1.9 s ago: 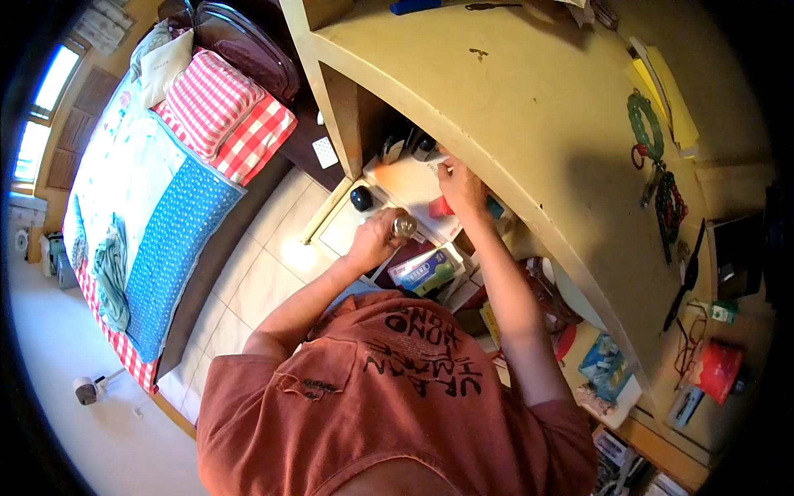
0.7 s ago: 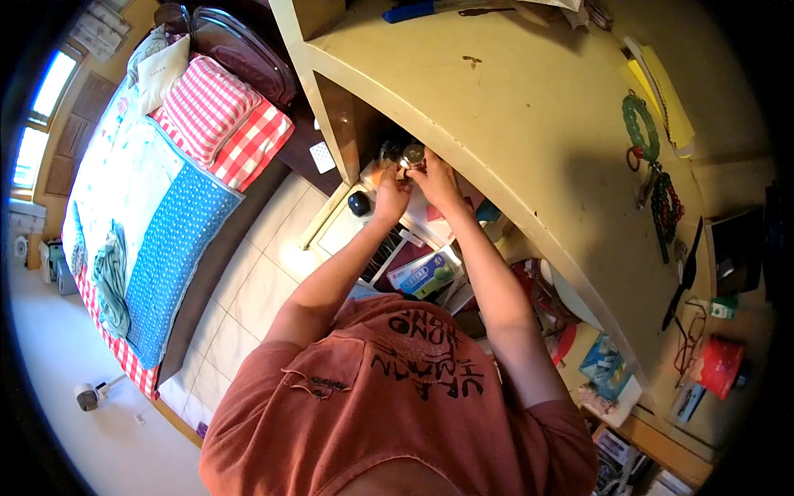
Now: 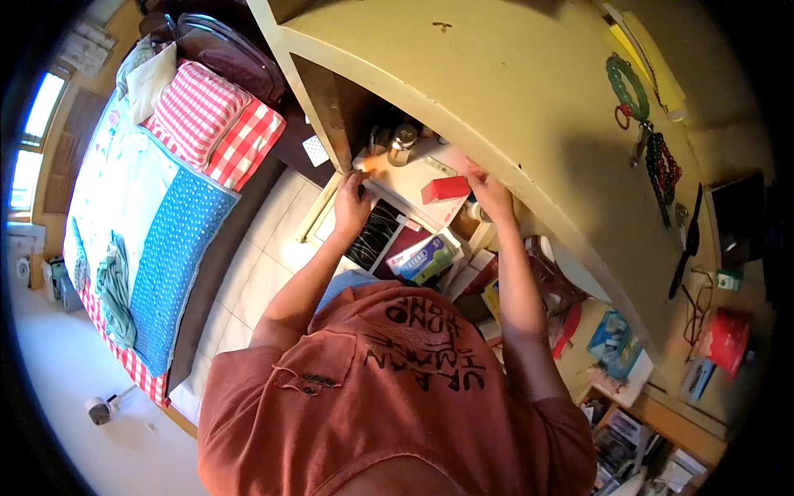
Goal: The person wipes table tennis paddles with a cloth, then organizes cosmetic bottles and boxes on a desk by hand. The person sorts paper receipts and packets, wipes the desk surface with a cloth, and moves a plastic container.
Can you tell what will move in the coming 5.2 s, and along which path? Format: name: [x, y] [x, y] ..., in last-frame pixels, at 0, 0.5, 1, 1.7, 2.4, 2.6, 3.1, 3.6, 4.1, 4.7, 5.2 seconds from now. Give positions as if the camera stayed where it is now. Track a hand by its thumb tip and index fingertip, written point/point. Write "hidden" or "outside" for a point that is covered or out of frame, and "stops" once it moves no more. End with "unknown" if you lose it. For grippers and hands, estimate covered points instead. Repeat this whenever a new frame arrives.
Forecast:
small red box: [445, 190] [446, 209] [404, 242] [388, 248] stops
small jar with white lid: [476, 211] [478, 213] [480, 215] [479, 211] [464, 161] [459, 147] stops
left hand: [366, 195]/[367, 177] [401, 221]/[400, 189] [383, 247]/[383, 227] [369, 250]/[377, 231] [368, 250]/[372, 231] [367, 255]/[372, 231] [369, 253]/[373, 232] [372, 255]/[374, 230] [365, 260]/[368, 231] [352, 250]/[357, 226] [345, 222]/[340, 201]
right hand: [468, 176]/[470, 158] [436, 211]/[445, 191] [475, 226]/[486, 206] [477, 215]/[487, 196] [470, 156]/[485, 137] [461, 155]/[472, 135] [465, 172]/[482, 150] [480, 161]/[499, 142] [435, 265]/[421, 250] [437, 228]/[433, 212] [441, 195]/[441, 175]

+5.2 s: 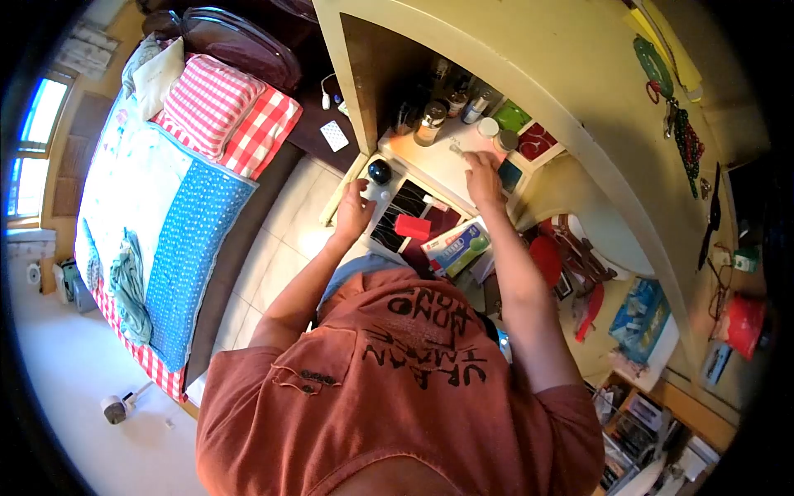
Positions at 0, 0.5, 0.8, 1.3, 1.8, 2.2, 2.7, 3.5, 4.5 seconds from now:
small red box: [413, 227] [413, 227] [413, 227] [413, 227] [413, 227] [413, 227] [433, 211] [463, 147] [458, 145]
bottle with round black cap: [380, 174] [381, 173] [379, 171] [423, 178] [468, 133] [462, 133] [465, 125] [465, 125] hidden
small clear flat tube: [462, 151] [459, 179] stops
left hand: [372, 203]/[367, 182] [387, 189]/[376, 156] [385, 186]/[375, 158] [432, 188]/[420, 171] [382, 209]/[392, 192] [400, 237]/[410, 208] [423, 217]/[429, 194] [418, 228]/[420, 193] [435, 203]/[430, 175]
right hand: [469, 174]/[468, 155] [470, 192]/[472, 177] [470, 196]/[471, 181] [425, 198]/[433, 161] [465, 151]/[482, 126] [460, 145]/[476, 126] [436, 224]/[442, 195] [462, 161]/[472, 141] [484, 139]/[472, 115]

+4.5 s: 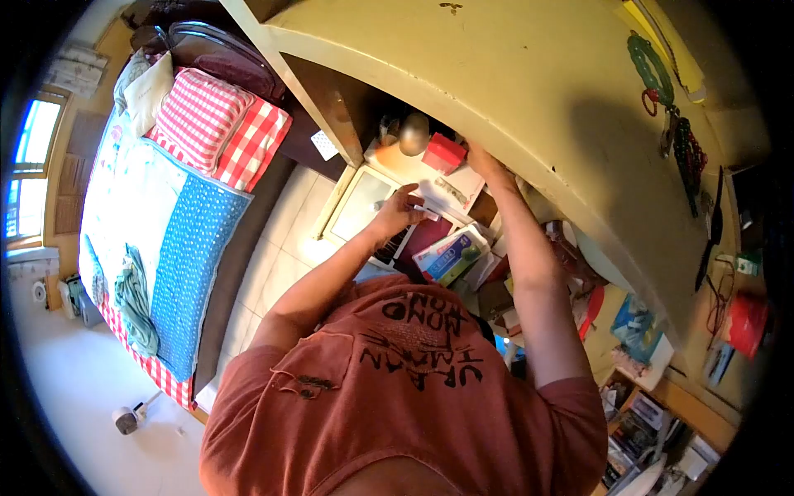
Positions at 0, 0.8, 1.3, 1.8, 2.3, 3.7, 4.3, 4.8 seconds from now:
small red box: [443, 154] [443, 154] [443, 150] [445, 145] [456, 132] stops
bottle with round black cap: hidden hidden [471, 162] [464, 168] [439, 156] stops
tiny white-capped bottle: [378, 205] [378, 205] [378, 205] [378, 205] hidden [383, 194] [398, 155] [401, 153]
small pink tube with white cap: [428, 215] [428, 215] [428, 215] [428, 215] [428, 215] [428, 215] [422, 210] [477, 166]
left hand: [422, 216]/[417, 186] [444, 188]/[422, 159] [451, 179]/[421, 151] [451, 158]/[446, 136] [407, 216]/[411, 197] [385, 200]/[384, 189] [398, 163]/[392, 149] [424, 233]/[422, 221]
right hand: [472, 145]/[458, 121] [476, 152]/[477, 129] [479, 165]/[484, 142] [461, 182]/[469, 153] [443, 174]/[452, 149] [451, 224]/[450, 217] [429, 223]/[425, 220] [480, 177]/[475, 170]

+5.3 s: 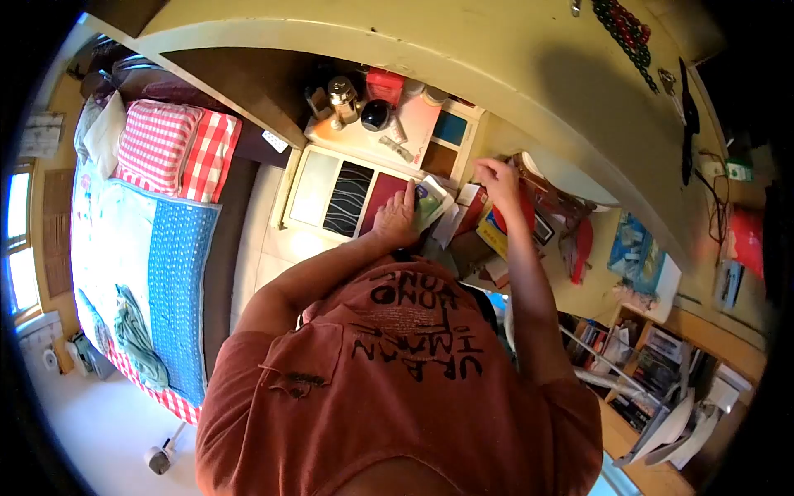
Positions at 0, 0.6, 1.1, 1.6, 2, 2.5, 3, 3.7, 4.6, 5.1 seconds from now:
blue and green carton: [427, 203] [421, 207] [389, 205] [359, 211] stops
tall white box with red stripe: [468, 196] [468, 196] [462, 190] [461, 191] [444, 188] [420, 179] [425, 174] [435, 174] [387, 181] [337, 174]
left hand: [423, 232]/[408, 180] [405, 239]/[400, 180] [383, 230]/[372, 181] [434, 206]/[433, 179] [426, 206]/[434, 198] [405, 192]/[422, 191] [399, 181]/[424, 199] [393, 193]/[402, 188] [409, 207]/[377, 168] [350, 189]/[327, 162]
right hand: [480, 168]/[475, 162] [473, 198]/[489, 198] [459, 193]/[482, 186] [491, 166]/[494, 155] [479, 152]/[472, 157] [443, 172]/[461, 143] [440, 181]/[466, 147] [465, 142]/[466, 133] [389, 167]/[382, 153] [422, 87]/[430, 71]

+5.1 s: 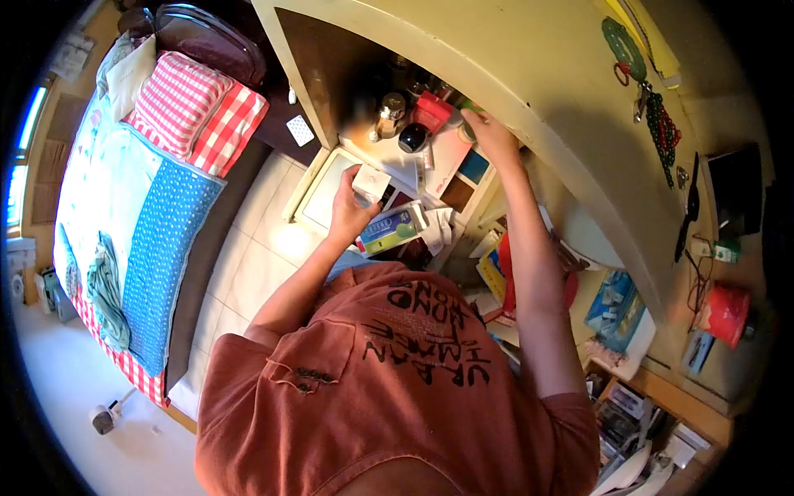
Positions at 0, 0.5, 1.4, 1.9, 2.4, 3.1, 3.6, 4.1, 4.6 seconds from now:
small red box: [432, 112] [436, 116] [450, 134] stops
tall white box with red stripe: [370, 185] [371, 189] [374, 187] [376, 187] [377, 187] [376, 184] [371, 180] [372, 98] hidden
left hand: [378, 202]/[362, 170] [375, 203]/[361, 174] [377, 203]/[365, 173] [378, 203]/[365, 172] [376, 201]/[364, 171] [380, 200]/[362, 167] [379, 190]/[361, 151] [400, 114]/[344, 73] [414, 52]/[397, 30]
right hand: [465, 124]/[475, 110] [436, 128]/[446, 114] [438, 97]/[442, 80] [444, 105]/[447, 91] [419, 84]/[432, 55] [401, 68]/[411, 43] [433, 61]/[446, 42] [503, 130]/[509, 123] [498, 138]/[506, 129]

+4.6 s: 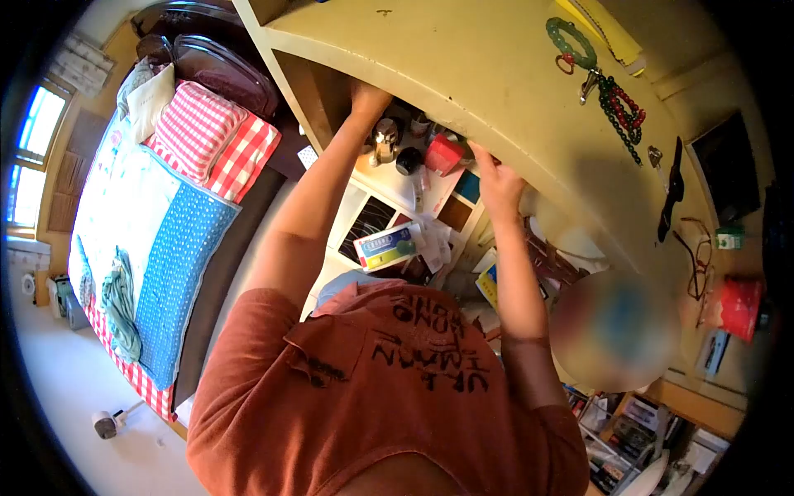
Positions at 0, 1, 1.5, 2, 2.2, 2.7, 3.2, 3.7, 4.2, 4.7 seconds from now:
blue and green carton: [388, 247] [388, 247] [388, 247] [388, 247] [388, 247] [388, 247] [388, 247] [406, 241] [398, 241] [395, 238]
left hand: [402, 80]/[386, 62] [405, 76]/[391, 66] [399, 90]/[393, 80] [358, 193]/[342, 170] [366, 186]/[347, 161] [369, 175]/[350, 162] [371, 173]/[366, 158] [398, 267]/[395, 219] [379, 265]/[387, 220] [373, 261]/[382, 219]
right hand: [475, 150]/[482, 140] [438, 102]/[438, 91] [435, 95]/[435, 82] [467, 193]/[477, 181] [442, 214]/[457, 192] [432, 217]/[443, 192] [430, 216]/[446, 190] [454, 234]/[469, 219] [446, 246]/[461, 229] [451, 237]/[457, 235]

